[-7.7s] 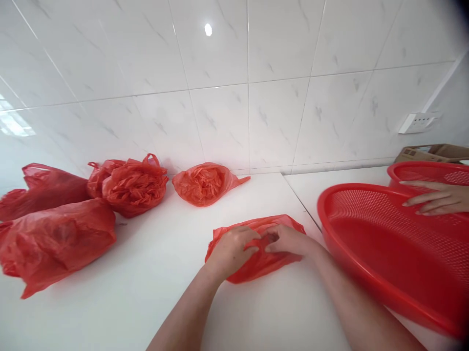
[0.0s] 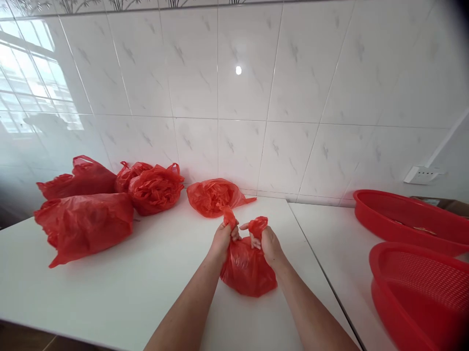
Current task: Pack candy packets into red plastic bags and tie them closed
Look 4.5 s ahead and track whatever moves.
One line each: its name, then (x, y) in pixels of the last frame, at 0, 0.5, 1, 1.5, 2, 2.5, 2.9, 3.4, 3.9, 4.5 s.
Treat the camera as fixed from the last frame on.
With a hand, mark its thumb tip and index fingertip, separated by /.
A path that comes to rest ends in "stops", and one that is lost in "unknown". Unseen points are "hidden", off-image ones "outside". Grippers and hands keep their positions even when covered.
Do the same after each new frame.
red plastic bag: (248, 264) (248, 268) (251, 268) (251, 266) (257, 265) (256, 265) (255, 259) (256, 240) (251, 245) (247, 252)
left hand: (238, 220)/(236, 224) (248, 239)/(248, 230) (243, 231)/(243, 236) (244, 231)/(245, 231) (248, 243)/(252, 242) (244, 244)/(249, 242) (235, 232)/(238, 231) (226, 224)/(223, 220) (255, 250)/(244, 225) (244, 241)/(248, 245)
right hand: (257, 220)/(244, 223) (247, 232)/(248, 232) (259, 229)/(254, 234) (252, 240)/(251, 226) (264, 240)/(255, 226) (264, 239)/(257, 228) (281, 225)/(284, 222) (289, 226)/(290, 226) (248, 243)/(251, 225) (248, 241)/(246, 240)

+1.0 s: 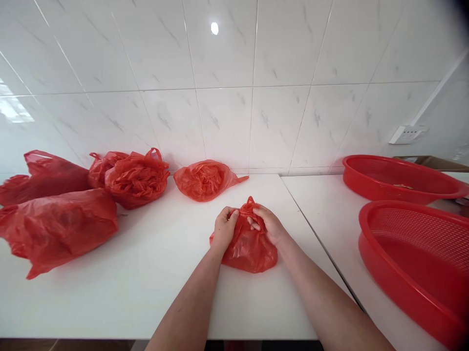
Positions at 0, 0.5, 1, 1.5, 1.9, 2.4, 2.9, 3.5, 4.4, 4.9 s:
red plastic bag: (248, 246) (249, 244) (254, 242) (254, 242) (252, 237) (251, 219) (247, 224) (243, 231) outside hidden
left hand: (237, 211)/(238, 217) (238, 212)/(239, 212) (243, 223)/(248, 220) (239, 224)/(245, 222) (229, 214)/(232, 212) (219, 207)/(216, 203) (251, 228)/(238, 206) (239, 221)/(244, 224) outside (164, 224)/(164, 215)
right hand: (253, 207)/(249, 213) (247, 219)/(245, 206) (260, 217)/(249, 205) (259, 217)/(251, 206) (275, 200)/(277, 197) (283, 200)/(284, 200) (244, 223)/(245, 204) (243, 220)/(242, 220) (241, 227)/(239, 227) (241, 226)/(238, 227)

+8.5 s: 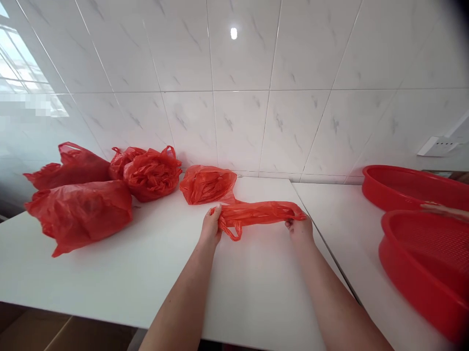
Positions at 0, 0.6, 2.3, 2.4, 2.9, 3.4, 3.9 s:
red plastic bag: (258, 214) (247, 205) (260, 243) (259, 242) (260, 244) (256, 242) (262, 248)
left hand: (221, 205)/(222, 208) (221, 209)/(218, 208) (254, 255)/(258, 245) (254, 256)/(258, 245) (252, 233)/(253, 226) (255, 246)/(262, 236) (255, 240)/(262, 232)
right hand: (288, 211)/(288, 211) (290, 207)/(311, 193) (281, 222)/(273, 225) (278, 221)/(273, 220) (274, 222)/(279, 230) (266, 230)/(272, 235) (271, 258)/(268, 257)

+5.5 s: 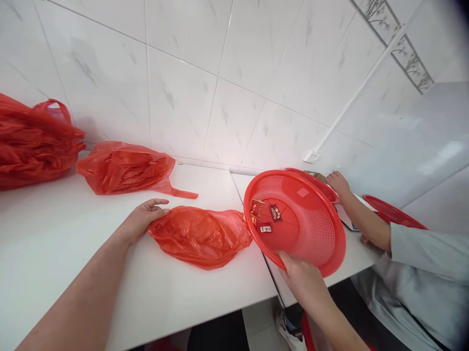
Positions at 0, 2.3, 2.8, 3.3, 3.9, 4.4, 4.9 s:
red plastic colander basket: (295, 222) (257, 272) stops
bunch of candy packets: (264, 211) hidden hidden (271, 197) (206, 233) stops

